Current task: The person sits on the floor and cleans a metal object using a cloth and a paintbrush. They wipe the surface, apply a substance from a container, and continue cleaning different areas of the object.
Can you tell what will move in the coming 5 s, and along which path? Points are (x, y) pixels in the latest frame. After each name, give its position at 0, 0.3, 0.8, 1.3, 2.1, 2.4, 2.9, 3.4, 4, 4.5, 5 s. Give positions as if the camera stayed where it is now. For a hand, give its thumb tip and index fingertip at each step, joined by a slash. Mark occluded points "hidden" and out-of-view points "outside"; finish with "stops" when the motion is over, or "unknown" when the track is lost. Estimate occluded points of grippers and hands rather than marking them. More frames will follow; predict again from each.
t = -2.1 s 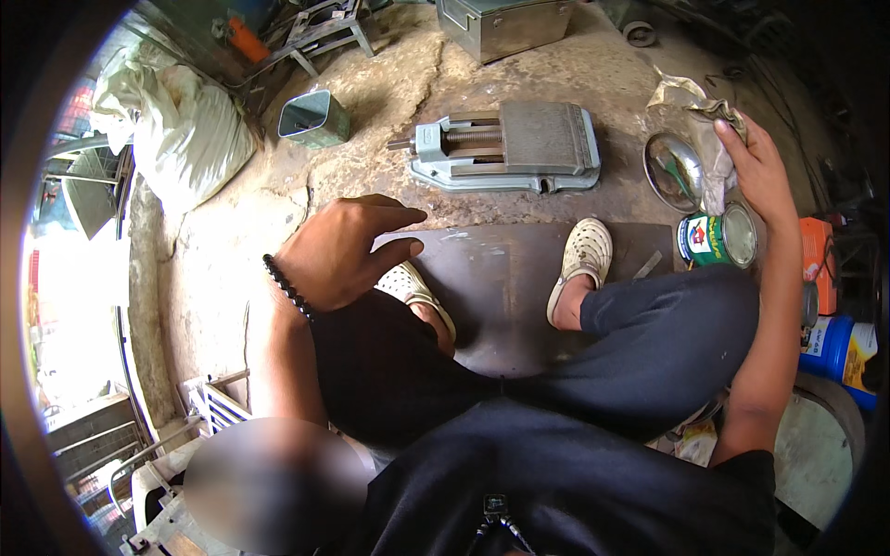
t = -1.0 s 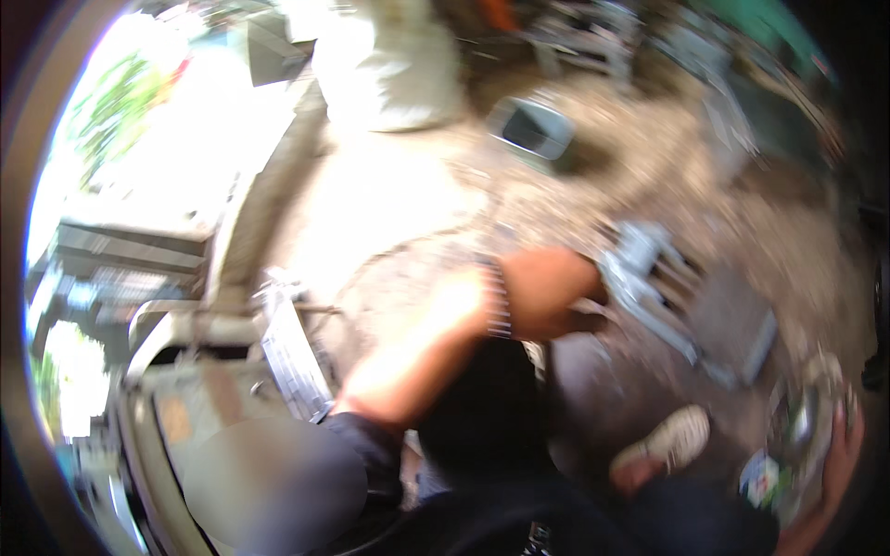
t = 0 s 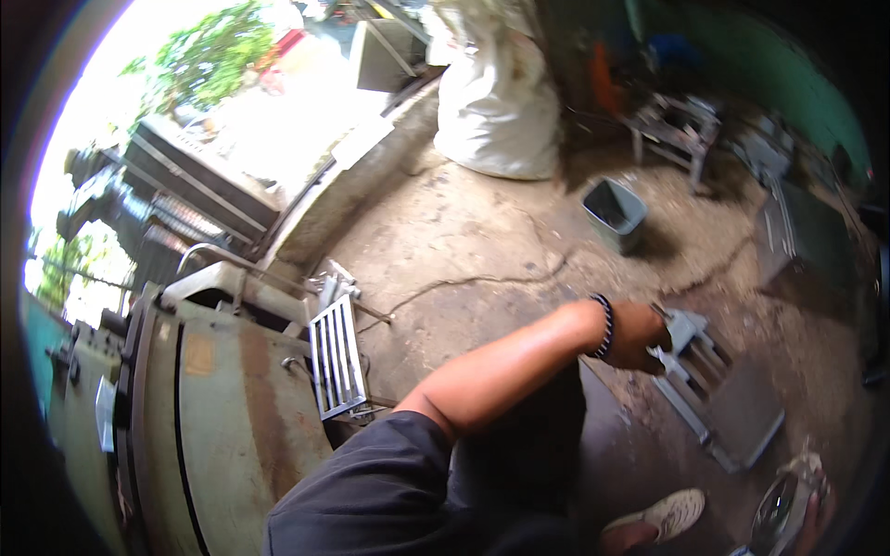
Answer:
dirty cloth rag: (804, 486) (786, 507) (776, 548) outside outside outside outside outside hidden hidden hidden
green plastic container: (616, 214) (616, 214) (616, 214) (617, 213) (596, 259) (595, 275) stops
left hand: (659, 375)/(668, 348) (630, 230)/(633, 241) (564, 186)/(561, 199) (577, 197)/(577, 209) (555, 242)/(557, 257) (558, 264)/(561, 278) (556, 267)/(560, 280) (540, 315)/(538, 329) (471, 226)/(491, 210) (563, 472)/(600, 440) (569, 469)/(581, 454)
right hand: (818, 491)/(824, 471) (809, 505)/(812, 487) (795, 532)/(798, 525) unknown

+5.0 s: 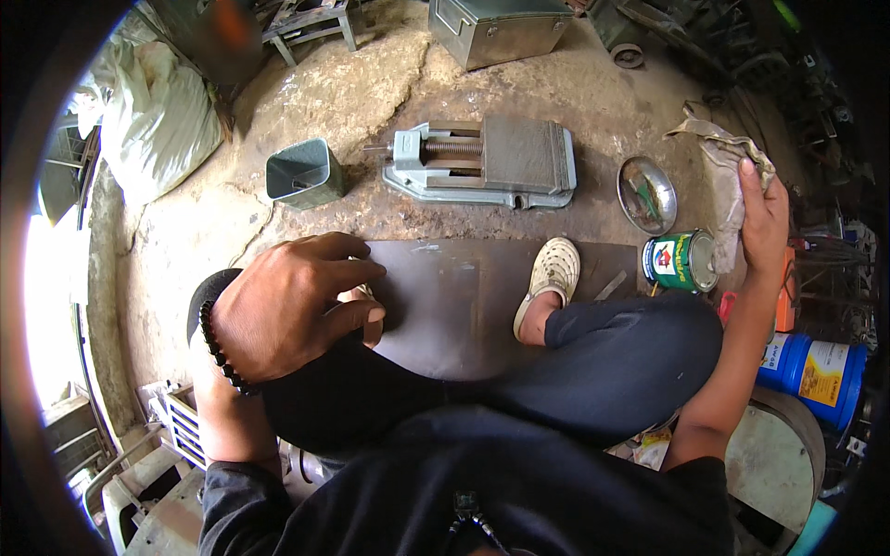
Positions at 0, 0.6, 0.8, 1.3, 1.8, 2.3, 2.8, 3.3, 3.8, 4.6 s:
dirty cloth rag: (723, 181) (727, 203) (727, 208) (721, 216) (658, 236) (648, 230) (550, 263) (531, 240) (531, 226) (519, 229)
left hand: (368, 309)/(367, 288) (371, 320)/(360, 285) (371, 314)/(364, 302) (369, 310)/(367, 283) (554, 279)/(571, 170) (642, 224)/(653, 233) (554, 264)/(554, 267) (533, 242)/(526, 256) (527, 219)/(523, 240) (519, 226)/(515, 246)
right hand: (743, 160)/(729, 152) (747, 186)/(735, 177) (746, 188)/(732, 180) (740, 192)/(727, 185) (677, 210)/(679, 201) (653, 176)/(635, 174) (548, 245)/(545, 241) (532, 224)/(530, 228) (531, 210)/(531, 215) (519, 214)/(521, 221)

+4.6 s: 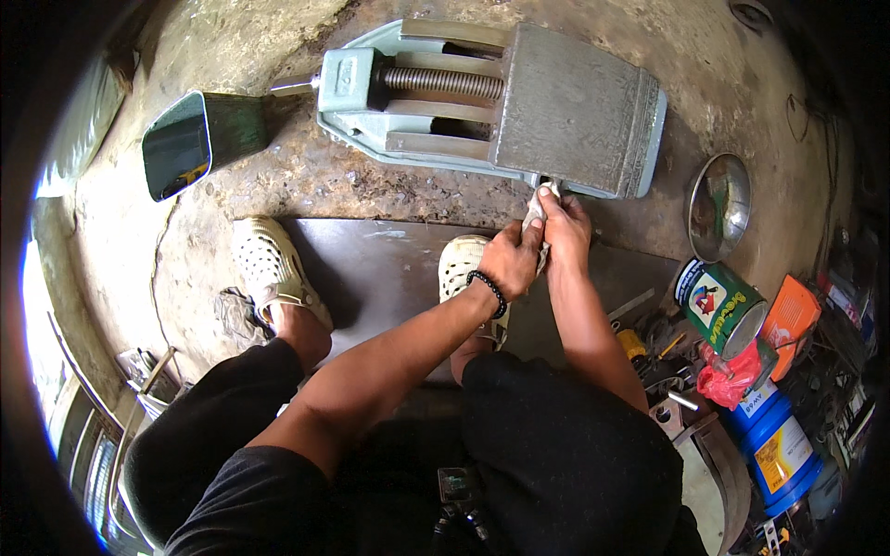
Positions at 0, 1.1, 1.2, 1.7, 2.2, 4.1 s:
dirty cloth rag: (537, 215) (597, 305) (603, 302) (618, 290) (609, 293) (747, 194)
left hand: (537, 222)/(524, 235) (600, 322)/(579, 275) (602, 323)/(582, 276) (552, 303)/(541, 303) (547, 289)/(538, 296) unknown
right hand: (542, 189)/(543, 200) (620, 285)/(604, 275) (623, 290)/(605, 282) (630, 246)/(619, 248) (614, 248)/(611, 252) (762, 138)/(735, 137)

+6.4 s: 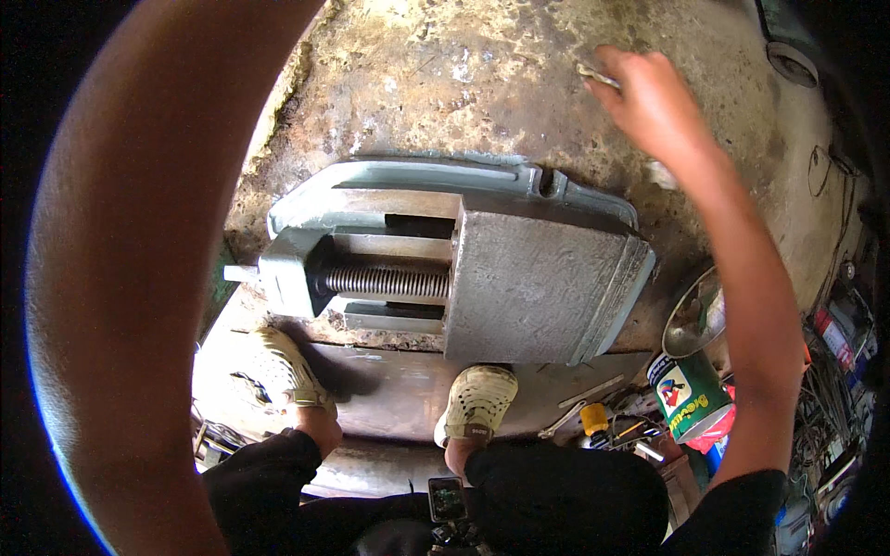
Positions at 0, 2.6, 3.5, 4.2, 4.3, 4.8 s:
dirty cloth rag: (656, 167) (746, 197) (727, 358) (707, 136) (675, 140) (655, 159)
right hand: (581, 111)/(579, 86) (834, 236)/(805, 159) (790, 331)/(770, 281) (617, 165)/(610, 153) (590, 180)/(586, 168) (576, 189)/(573, 180)

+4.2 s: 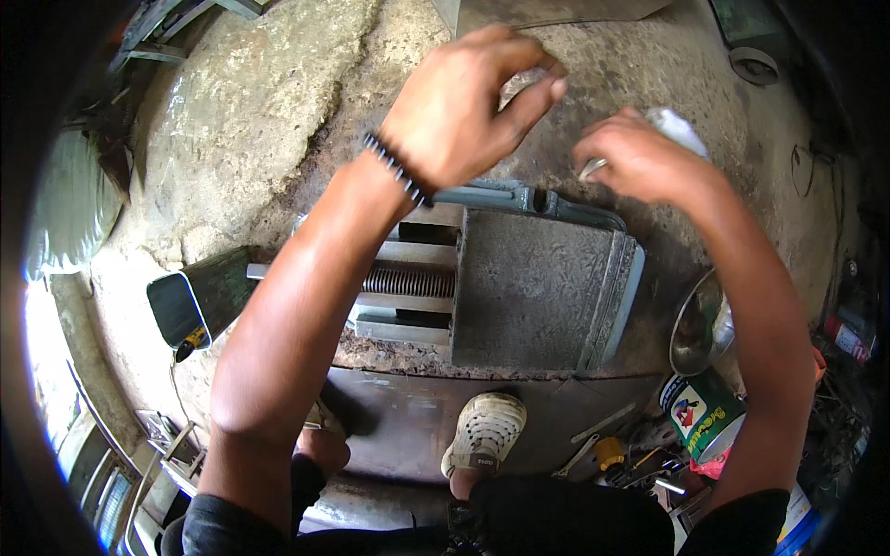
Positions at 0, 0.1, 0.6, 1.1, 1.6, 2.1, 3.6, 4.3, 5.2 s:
dirty cloth rag: (670, 135) (645, 147) (631, 167) (621, 167) (630, 217) (638, 116) hidden outside outside
grey metal box: (556, 11) (556, 11) (556, 11) (556, 11) (556, 11) (556, 11) (556, 11) (556, 11) outside
left hand: (561, 84)/(547, 68) (500, 116)/(493, 102) (334, 197)/(334, 182) (333, 187)/(330, 173) (321, 190)/(323, 178) (311, 191)/(314, 179) unknown
right hand: (598, 176)/(591, 168) (578, 195)/(573, 186) (566, 205)/(562, 198) (560, 195)/(548, 191) (564, 206)/(560, 195) (567, 160)/(561, 159) unknown

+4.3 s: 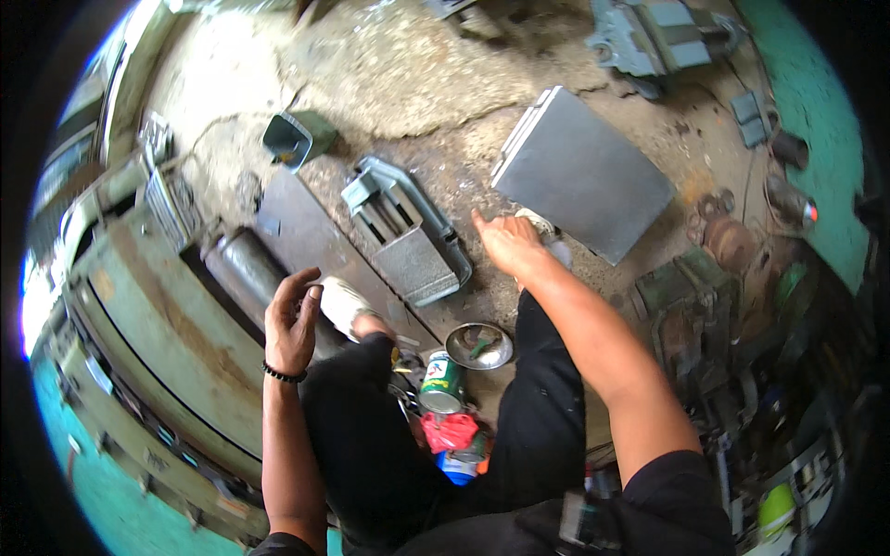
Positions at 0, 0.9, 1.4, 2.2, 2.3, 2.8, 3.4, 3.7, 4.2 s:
dirty cloth rag: (553, 250) (517, 156) (647, 255) hidden hidden hidden (492, 204) (497, 214) (502, 204)
grey metal box: (584, 174) (583, 181) (516, 323) (584, 173) (586, 177) (566, 200) stops
left hand: (312, 291)/(313, 276) (447, 421)/(442, 413) (461, 384)/(464, 375) (623, 233)/(654, 231) (622, 233)/(647, 230) (513, 231)/(530, 236) (476, 207)/(464, 214) (478, 224)/(476, 228) (486, 220)/(502, 223)
right hand: (488, 233)/(488, 215) (517, 174)/(521, 137) (438, 154)/(397, 113) (536, 161)/(544, 119) (542, 149)/(555, 111) (519, 164)/(515, 135) (469, 223)/(465, 224) (467, 226)/(470, 212) (479, 219)/(476, 214)

